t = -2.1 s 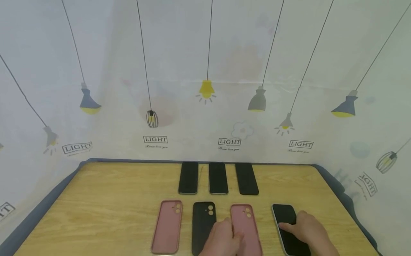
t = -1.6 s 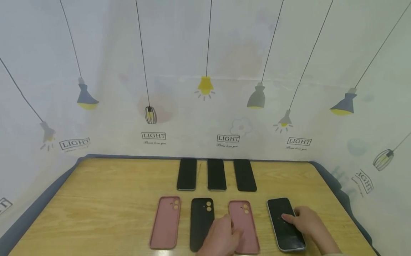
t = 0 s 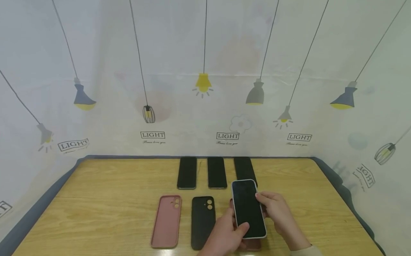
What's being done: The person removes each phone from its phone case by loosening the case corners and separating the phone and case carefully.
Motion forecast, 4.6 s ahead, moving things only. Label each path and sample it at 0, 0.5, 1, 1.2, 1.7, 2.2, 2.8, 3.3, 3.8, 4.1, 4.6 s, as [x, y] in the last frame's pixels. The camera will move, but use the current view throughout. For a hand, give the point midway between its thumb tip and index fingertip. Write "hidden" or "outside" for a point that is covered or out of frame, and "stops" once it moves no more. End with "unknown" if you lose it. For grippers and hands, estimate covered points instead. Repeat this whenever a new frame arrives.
smartphone with black screen: [249, 208] [247, 209] [250, 214] [250, 216] [250, 214] [252, 215] [254, 215] [252, 212] [243, 203] [240, 200] [238, 199]
light blue phone case: [249, 209] [247, 210] [250, 214] [250, 216] [250, 215] [252, 216] [254, 216] [252, 213] [243, 204] [240, 201] [238, 200]
left hand: [245, 213] [243, 214] [244, 220] [245, 221] [245, 222] [246, 224] [247, 220] [245, 217] [237, 208] [234, 206] [232, 204]
right hand: [252, 193] [252, 189] [255, 188] [255, 190] [253, 188] [260, 188] [259, 189] [258, 184] [245, 194] [242, 202] [242, 218]

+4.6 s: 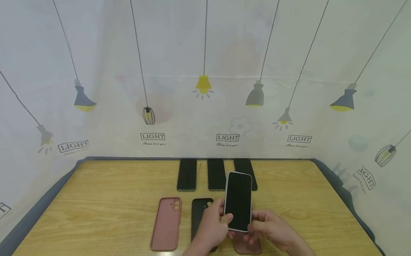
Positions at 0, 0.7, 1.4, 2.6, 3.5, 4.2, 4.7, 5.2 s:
smartphone with black screen: [238, 201] [241, 205] [241, 204] [239, 202] [240, 203] [244, 201] [257, 199] [267, 194]
light blue phone case: [238, 202] [241, 205] [241, 205] [239, 203] [239, 204] [242, 203] [241, 205] [249, 211]
left hand: [232, 206] [234, 210] [234, 209] [232, 207] [233, 208] [236, 207] [237, 211] [242, 219]
right hand: [242, 220] [244, 224] [244, 221] [250, 225] [238, 221] [247, 218] [261, 216] [273, 209]

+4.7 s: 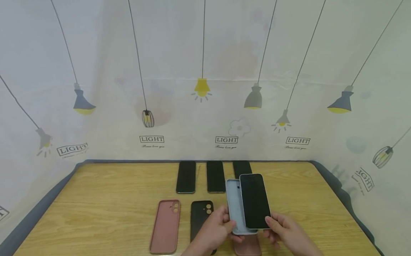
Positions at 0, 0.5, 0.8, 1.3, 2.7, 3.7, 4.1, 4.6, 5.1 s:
smartphone with black screen: [256, 201] [266, 196] [269, 192] [275, 187] [280, 180] [274, 178] stops
light blue phone case: [240, 207] [248, 213] [251, 216] [258, 220] [270, 229] stops
left hand: [236, 213] [241, 221] [244, 224] [250, 229] [262, 237] stops
right hand: [260, 218] [272, 211] [275, 208] [281, 201] [287, 187] [280, 186] stops

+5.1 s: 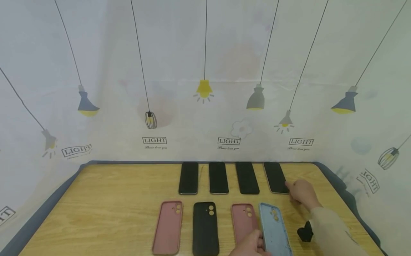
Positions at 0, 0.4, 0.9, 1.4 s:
right hand: [285, 188] [276, 183] [269, 184] [266, 186]

